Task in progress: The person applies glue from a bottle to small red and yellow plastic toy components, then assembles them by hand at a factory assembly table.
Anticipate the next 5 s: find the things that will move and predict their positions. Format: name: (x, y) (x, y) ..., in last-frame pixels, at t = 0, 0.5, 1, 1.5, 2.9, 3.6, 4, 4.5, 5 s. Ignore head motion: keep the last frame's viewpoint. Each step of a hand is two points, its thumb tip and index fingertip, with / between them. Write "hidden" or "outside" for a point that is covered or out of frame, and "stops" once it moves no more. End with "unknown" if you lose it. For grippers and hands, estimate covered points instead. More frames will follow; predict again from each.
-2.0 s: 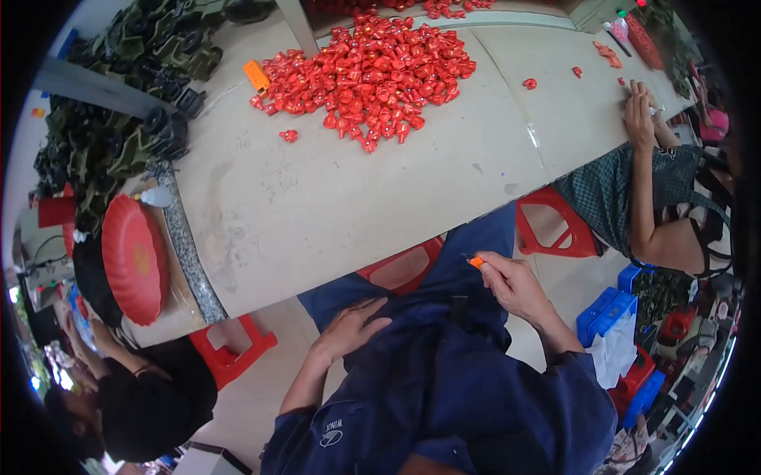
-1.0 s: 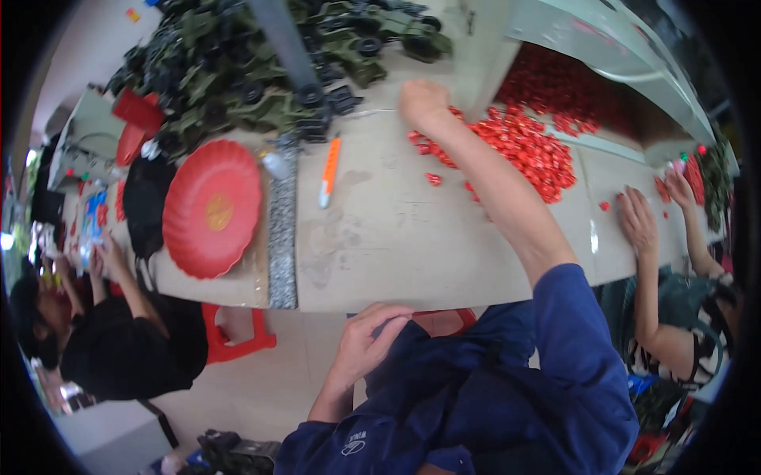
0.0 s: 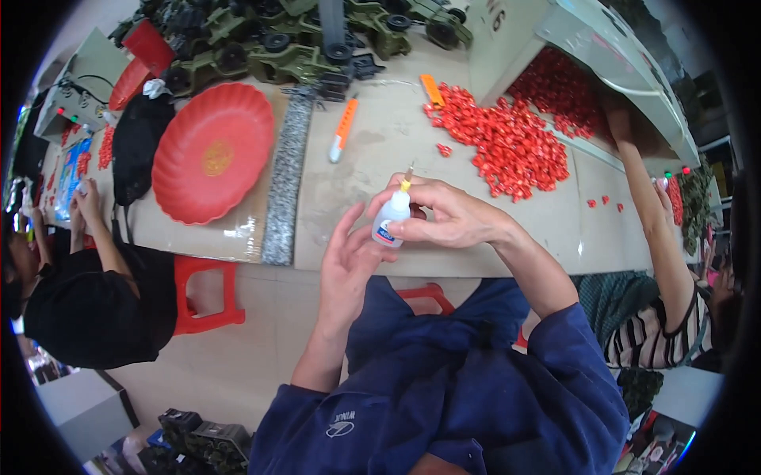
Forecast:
white glue bottle with yellow nozzle: (391, 218) (478, 250) (485, 260) (493, 252) (540, 235) (548, 233) stops
left hand: (377, 241)/(359, 204) (460, 257)/(465, 237) (477, 274)/(476, 247) (485, 261)/(480, 240) (468, 238)/(468, 223) (531, 102)/(522, 93) (513, 91)/(508, 68) (538, 95)/(536, 82) (507, 155)/(510, 138)
right hand: (394, 231)/(376, 217) (495, 226)/(479, 214) (494, 255)/(483, 239) (497, 251)/(496, 241) (525, 244)/(526, 231) (530, 241)/(539, 228) stops

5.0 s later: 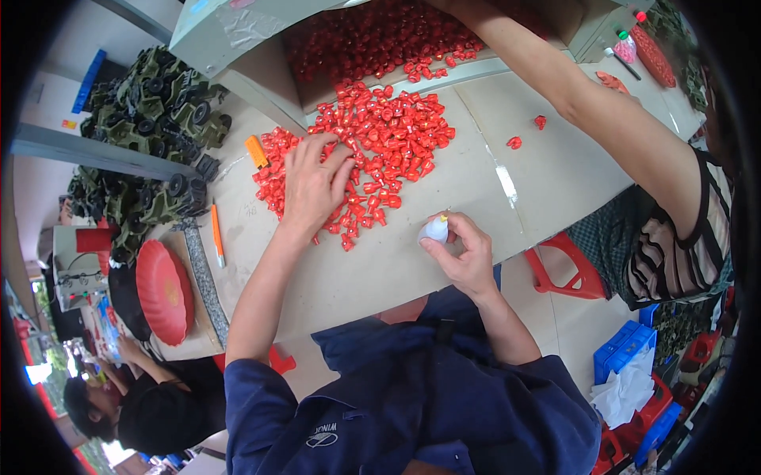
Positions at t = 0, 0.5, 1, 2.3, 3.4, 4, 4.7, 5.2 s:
white glue bottle with yellow nozzle: (435, 230) (449, 228) (443, 225) (371, 237) (431, 307) (420, 314) stops
pile of small red plastic parts: (357, 154) (328, 163) (322, 183) stops
small red plastic toy part: hidden hidden hidden (343, 288) (373, 301) (373, 296) stops
left hand: (354, 165)/(348, 143) (437, 152)/(432, 123) (368, 152)/(364, 142) (319, 294)/(331, 281) (351, 306)/(363, 292) (350, 300)/(371, 284) (351, 297)/(374, 281) (351, 297)/(375, 280)
right hand: (429, 240)/(437, 224) (439, 236)/(447, 217) (432, 235)/(441, 216) (364, 251)/(363, 230) (414, 316)/(418, 289) (405, 321)/(407, 296) stops

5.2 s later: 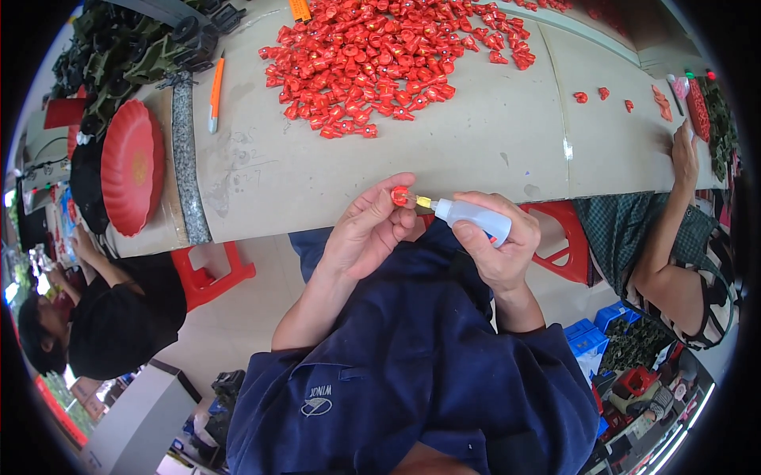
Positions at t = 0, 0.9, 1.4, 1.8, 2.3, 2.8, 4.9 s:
white glue bottle with yellow nozzle: (474, 220) (476, 217) (500, 190) (496, 190) (503, 170) (339, 182) hidden
orange lighter: (300, 8) (300, 8) (300, 8) (299, 9) (329, 30) (336, 245) (266, 287)
small red plastic toy part: (401, 195) (402, 193) (386, 133) (368, 134) stops
left hand: (380, 188)/(411, 177) (381, 185)/(409, 172) (362, 132)/(353, 115) (301, 2)/(281, 9) (299, 44)/(299, 32) (345, 253)/(344, 233) (266, 284)/(288, 297)
right hand: (452, 224)/(463, 195) (456, 219)/(467, 192) (484, 195)/(489, 163) (480, 195)/(484, 166) (494, 175)/(487, 141) (327, 190)/(323, 158) unknown

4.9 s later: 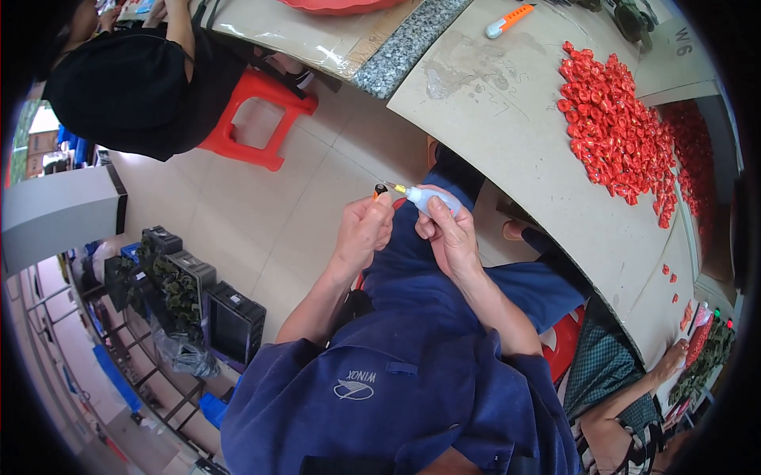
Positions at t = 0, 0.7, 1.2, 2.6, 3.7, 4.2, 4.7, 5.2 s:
white glue bottle with yellow nozzle: hidden (433, 201) hidden (619, 261) (618, 277) (604, 296) (601, 291) (599, 287)
orange lighter: (379, 195) (377, 194) (376, 193) (529, 63) stops
small red plastic toy part: (584, 174) (584, 174) (584, 174) (584, 174) (585, 207) (561, 230) stops

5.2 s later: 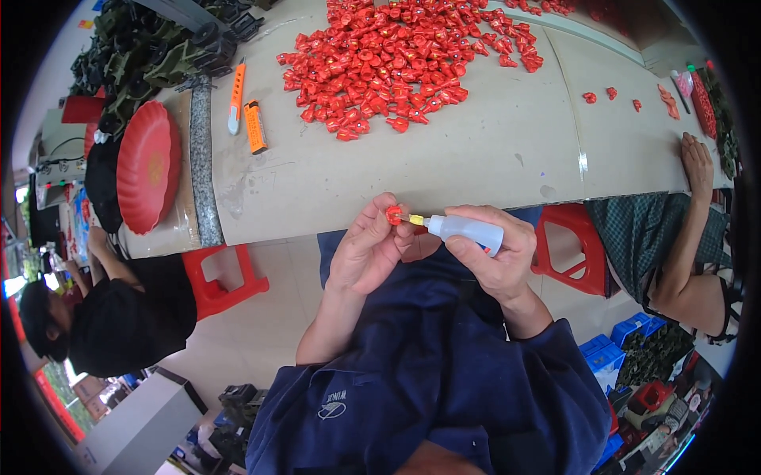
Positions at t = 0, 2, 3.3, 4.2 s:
white glue bottle with yellow nozzle: (466, 233) hidden (444, 134) (444, 134)
small red plastic toy part: (394, 214) (387, 214) (399, 202) (436, 209)
left hand: (379, 215)/(391, 203) (379, 217)/(375, 206) (384, 207)/(390, 188) (421, 212)/(427, 197)

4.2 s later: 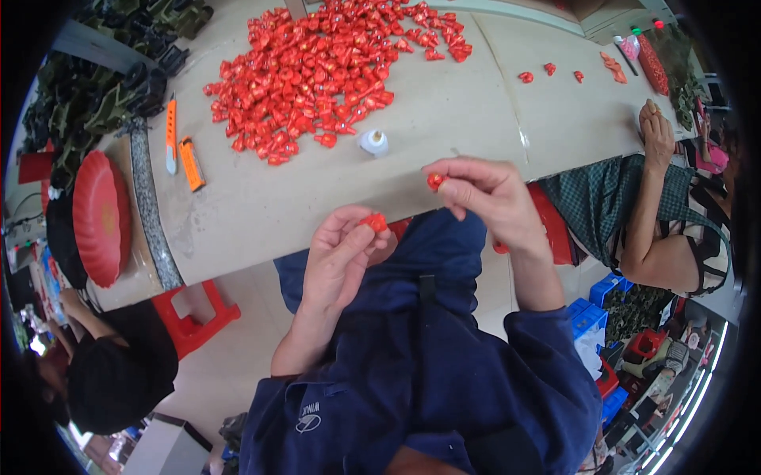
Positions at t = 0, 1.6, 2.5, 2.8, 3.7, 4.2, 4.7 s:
small red plastic toy part: (376, 222) (388, 246) (385, 246) stops
small red and yellow toy part: (435, 180) (398, 248) (398, 245) (400, 245) (396, 245) stops
left hand: (361, 227)/(365, 211) (372, 244)/(383, 230) (377, 251)/(382, 234) (381, 254)/(383, 236) (378, 252)/(380, 237) stops
right hand: (443, 181)/(429, 166) (413, 244)/(404, 234) (408, 246)/(402, 230) (406, 252)/(404, 234) (401, 247)/(398, 233) stops

